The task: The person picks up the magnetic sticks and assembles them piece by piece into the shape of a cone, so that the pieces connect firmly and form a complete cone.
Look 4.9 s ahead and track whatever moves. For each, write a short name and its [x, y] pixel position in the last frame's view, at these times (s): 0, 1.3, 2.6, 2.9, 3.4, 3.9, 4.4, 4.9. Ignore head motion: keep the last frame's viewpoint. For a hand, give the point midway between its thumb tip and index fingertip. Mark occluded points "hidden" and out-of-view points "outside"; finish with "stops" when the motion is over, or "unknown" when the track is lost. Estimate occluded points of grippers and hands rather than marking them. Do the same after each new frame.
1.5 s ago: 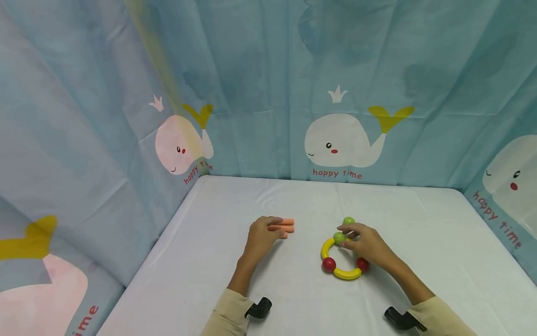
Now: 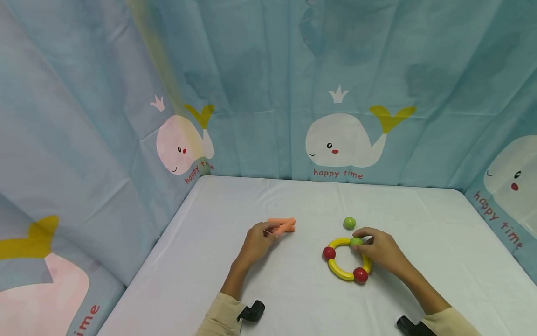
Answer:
yellow magnetic ring with red and green balls: [349, 259] [349, 255] [345, 256] [345, 257] [341, 259] [337, 258] [331, 256] [329, 255]
orange magnetic stick: [284, 228] [316, 218] [342, 224] [343, 224] [345, 226] stops
orange magnetic stick: [286, 230] [286, 230] [286, 230] [286, 230] [282, 228] [284, 230] [293, 222] [313, 230]
left hand: [276, 231] [313, 225] [334, 229] [310, 227] [276, 230] [275, 234] [287, 228] [309, 234]
right hand: [349, 245] [362, 258] [358, 261] [359, 263] [356, 270] [349, 276] [340, 277] [336, 276]

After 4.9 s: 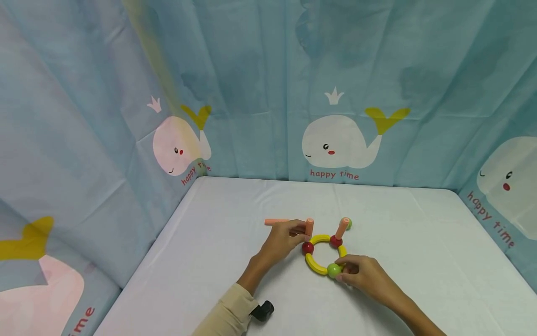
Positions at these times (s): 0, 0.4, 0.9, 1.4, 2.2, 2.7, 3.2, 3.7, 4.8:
orange magnetic stick: [341, 229] [341, 229] [341, 229] [341, 229] [340, 228] [349, 240] [343, 253] [339, 254] [338, 254]
orange magnetic stick: [309, 230] [312, 234] [311, 235] [312, 235] [313, 229] [325, 224] [336, 228] stops
left hand: [306, 235] [308, 242] [306, 245] [305, 250] [305, 243] [315, 234] [326, 235] [324, 233] [269, 227]
right hand: [332, 276] [331, 275] [333, 268] [335, 244] [334, 240] [343, 254] [339, 270] stops

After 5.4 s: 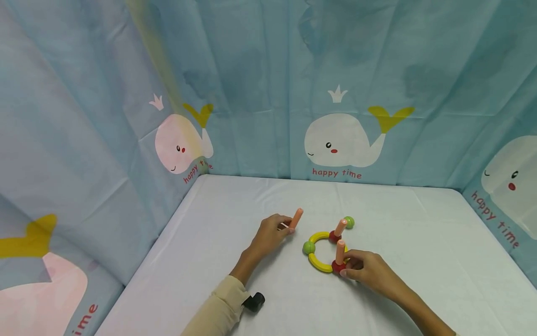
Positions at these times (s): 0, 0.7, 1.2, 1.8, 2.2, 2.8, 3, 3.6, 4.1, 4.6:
orange magnetic stick: [295, 219] [314, 235] stops
left hand: [290, 228] [311, 243] [311, 244] [311, 244] [311, 244] [311, 244] [311, 245] [311, 244] [313, 239] [313, 240]
right hand: [337, 271] [337, 271] [338, 269] [350, 236] [351, 225] [346, 221] [344, 221] [341, 228] [347, 225] [346, 214]

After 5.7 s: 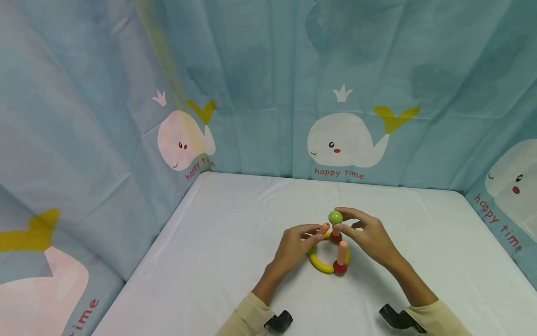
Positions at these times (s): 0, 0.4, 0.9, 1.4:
right hand: [333, 220] [326, 222] [337, 225] [335, 266]

